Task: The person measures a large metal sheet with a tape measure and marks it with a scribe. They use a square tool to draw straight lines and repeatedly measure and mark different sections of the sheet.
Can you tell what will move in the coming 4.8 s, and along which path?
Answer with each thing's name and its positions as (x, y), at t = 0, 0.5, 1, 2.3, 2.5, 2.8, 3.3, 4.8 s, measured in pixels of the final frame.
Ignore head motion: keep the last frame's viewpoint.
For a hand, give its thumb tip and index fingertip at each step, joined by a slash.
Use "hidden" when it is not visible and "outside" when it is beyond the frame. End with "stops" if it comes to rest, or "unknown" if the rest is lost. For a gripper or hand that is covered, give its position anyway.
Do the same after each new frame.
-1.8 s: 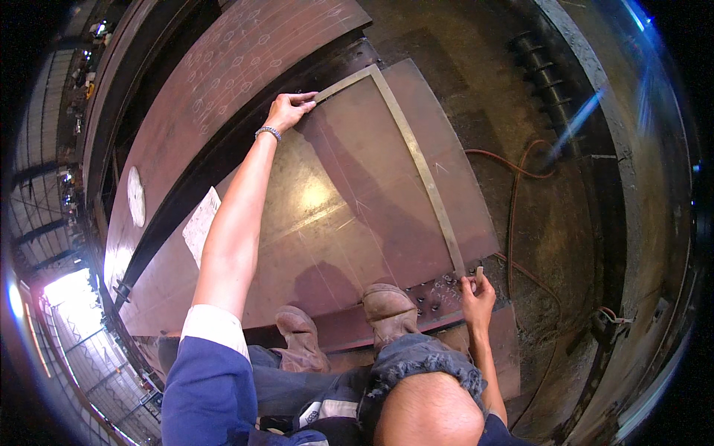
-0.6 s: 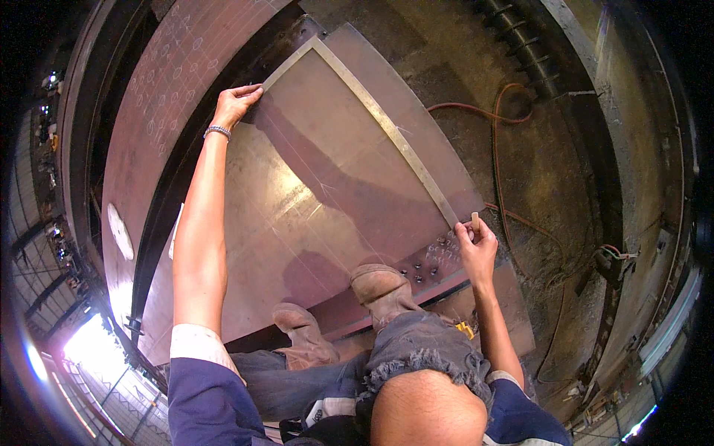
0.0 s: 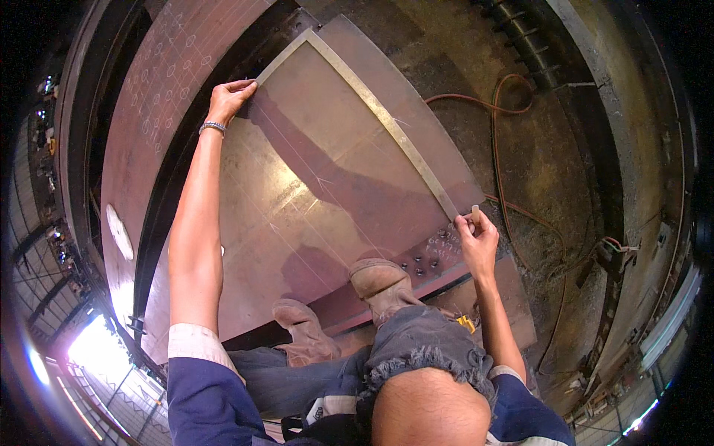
metal L-shaped square: (374, 106) (372, 106) (371, 106) (392, 125) (397, 136) (398, 134) (380, 98) (111, 258)
small white chalk scribe: (475, 213) (474, 212) (474, 214) (321, 31) (314, 33) (317, 33) (425, 152) (381, 256)
left hand: (255, 84)/(253, 82) (254, 85)/(251, 82) (254, 85)/(251, 82) (260, 86)/(256, 83) (259, 86)/(255, 82) (258, 85)/(254, 83) (260, 82)/(256, 79) (64, 276)/(58, 269)
right hand: (460, 217)/(465, 224) (460, 217)/(466, 223) (461, 217)/(466, 224) (335, 47)/(334, 33) (331, 51)/(326, 29) (332, 51)/(328, 33) (444, 185)/(438, 155) (402, 265)/(397, 260)

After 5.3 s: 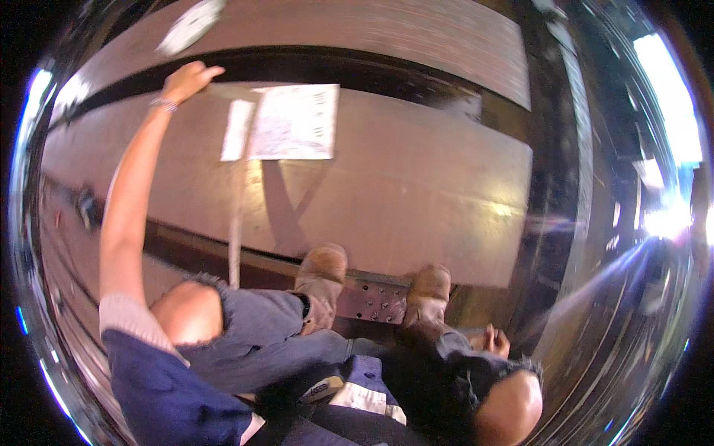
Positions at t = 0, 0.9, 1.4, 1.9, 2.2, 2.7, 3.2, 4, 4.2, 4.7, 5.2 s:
metal L-shaped square: (240, 167) (267, 169) (262, 164) stops
yellow tape measure: hidden hidden hidden (492, 276) (492, 247) (505, 248) (466, 214) (469, 218) (471, 219) (488, 253) (503, 275)
left hand: (220, 69)/(198, 86) (223, 96)/(219, 95) (326, 65)/(320, 61) (497, 280)/(492, 252) (499, 263)/(491, 248) (510, 258)/(501, 237) (480, 227)/(486, 218) (478, 229)/(481, 219) (480, 230)/(483, 220) (510, 237)/(492, 240) (491, 228)/(489, 214)
right hand: (491, 316)/(495, 319) (502, 323)/(505, 324) (498, 322)/(499, 317) (478, 288)/(503, 259) (484, 265)/(497, 245) (514, 244)/(507, 246) (513, 224)/(512, 231) (514, 224)/(513, 230) (516, 224)/(516, 231) (486, 249)/(493, 240) (495, 282)/(493, 265)

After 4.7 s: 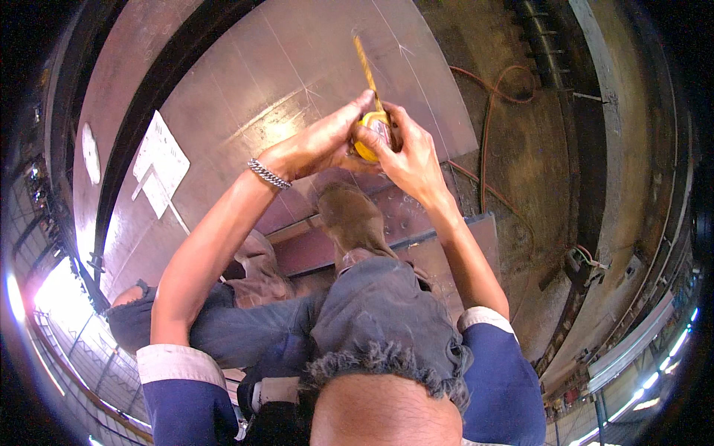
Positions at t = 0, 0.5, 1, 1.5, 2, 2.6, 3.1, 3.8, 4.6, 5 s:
yellow tape measure: (374, 135) (420, 153) (528, 172) (471, 224) (459, 204) (455, 202) (454, 202) (446, 186) (415, 154) (409, 138)
left hand: (374, 96)/(385, 106) (330, 107)/(320, 90) (162, 48)/(173, 26) (330, 47)/(325, 36) (362, 46)/(359, 41) (353, 49)/(352, 45) stops
right hand: (358, 135)/(383, 106) (413, 170)/(406, 141) (516, 172)/(529, 143) (482, 203)/(479, 198) (467, 180)/(468, 181) (461, 178)/(463, 181) (459, 177)/(462, 180) (455, 159)/(454, 163) (426, 123)/(443, 140) (462, 114)/(472, 127)

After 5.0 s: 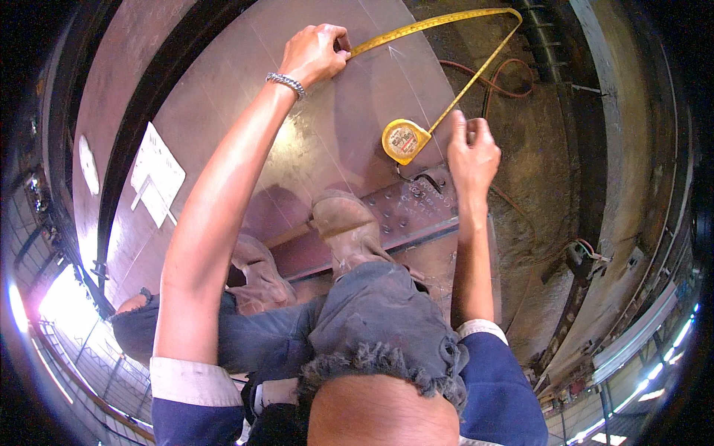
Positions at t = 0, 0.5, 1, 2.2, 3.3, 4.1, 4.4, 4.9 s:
yellow tape measure: (404, 140) (398, 143) (377, 136) (376, 140) (389, 141) (407, 142) stops
small white chalk scribe: hidden (471, 137) (457, 135) (425, 50) hidden (462, 19) (456, 18) (453, 16)
left hand: (348, 53)/(342, 47) (345, 53)/(337, 48) (334, 53)/(328, 49) (332, 55)/(326, 51) (340, 55)/(332, 52) (346, 54)/(341, 49) stops
right hand: (458, 115)/(468, 127) (480, 136)/(463, 137) (465, 137)/(449, 132) (427, 54)/(410, 34) (445, 69)/(440, 59) (446, 24)/(442, 6) (443, 20)/(444, 7) (447, 19)/(447, 15)

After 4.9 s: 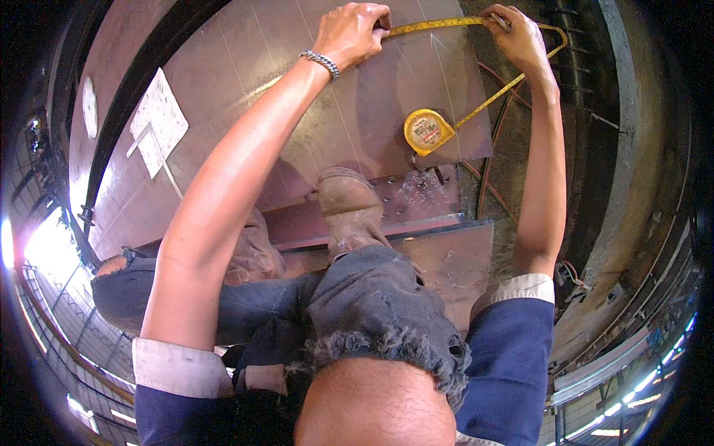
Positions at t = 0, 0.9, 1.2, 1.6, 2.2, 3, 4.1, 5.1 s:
small white chalk scribe: (499, 20) (521, 20) (503, 28) (471, 28) stops
right hand: (491, 22)/(492, 17) (523, 29)/(525, 36) (499, 34)/(505, 29) (473, 34)/(479, 30) (467, 32)/(475, 29) stops

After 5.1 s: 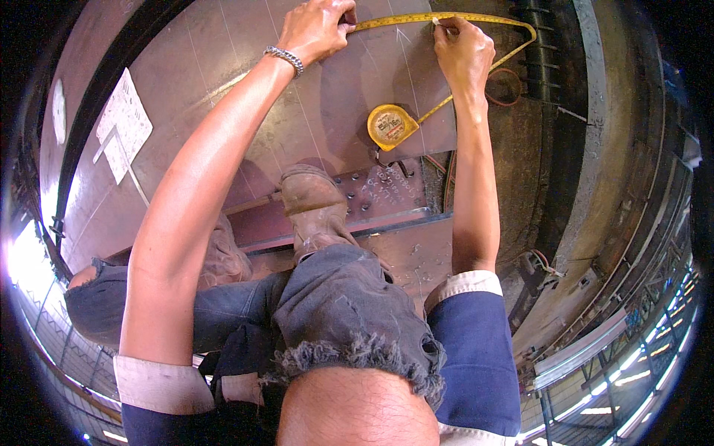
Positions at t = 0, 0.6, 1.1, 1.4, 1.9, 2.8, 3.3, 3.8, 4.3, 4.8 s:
metal L-shaped square: (134, 177) (134, 177) (134, 177) (134, 177) (134, 177) (134, 177) (127, 174) (126, 172) (115, 184) (60, 219)
yellow tape measure: (392, 126) (390, 125) (391, 127) (390, 127) (385, 121) (338, 113) (341, 106) (324, 130) (310, 131) (310, 127)
small white chalk scribe: (436, 22) (482, 32) (474, 47) (457, 107) hidden hidden hidden hidden hidden hidden
left hand: (350, 25)/(345, 20) (351, 25)/(346, 22) (352, 25)/(345, 21) (346, 24)/(343, 19) (125, 17)/(122, 18) (145, 213)/(139, 210) (159, 201)/(151, 200) (159, 198)/(148, 202) (129, 215)/(127, 209) (98, 252)/(96, 245)
right hand: (438, 27)/(445, 21) (486, 34)/(492, 31) (473, 50)/(480, 43) (434, 94)/(463, 103) (362, 125)/(414, 110) (348, 123)/(322, 93) (353, 124)/(335, 85) (338, 146)/(326, 115) (325, 149)/(311, 114) (323, 145)/(305, 110)

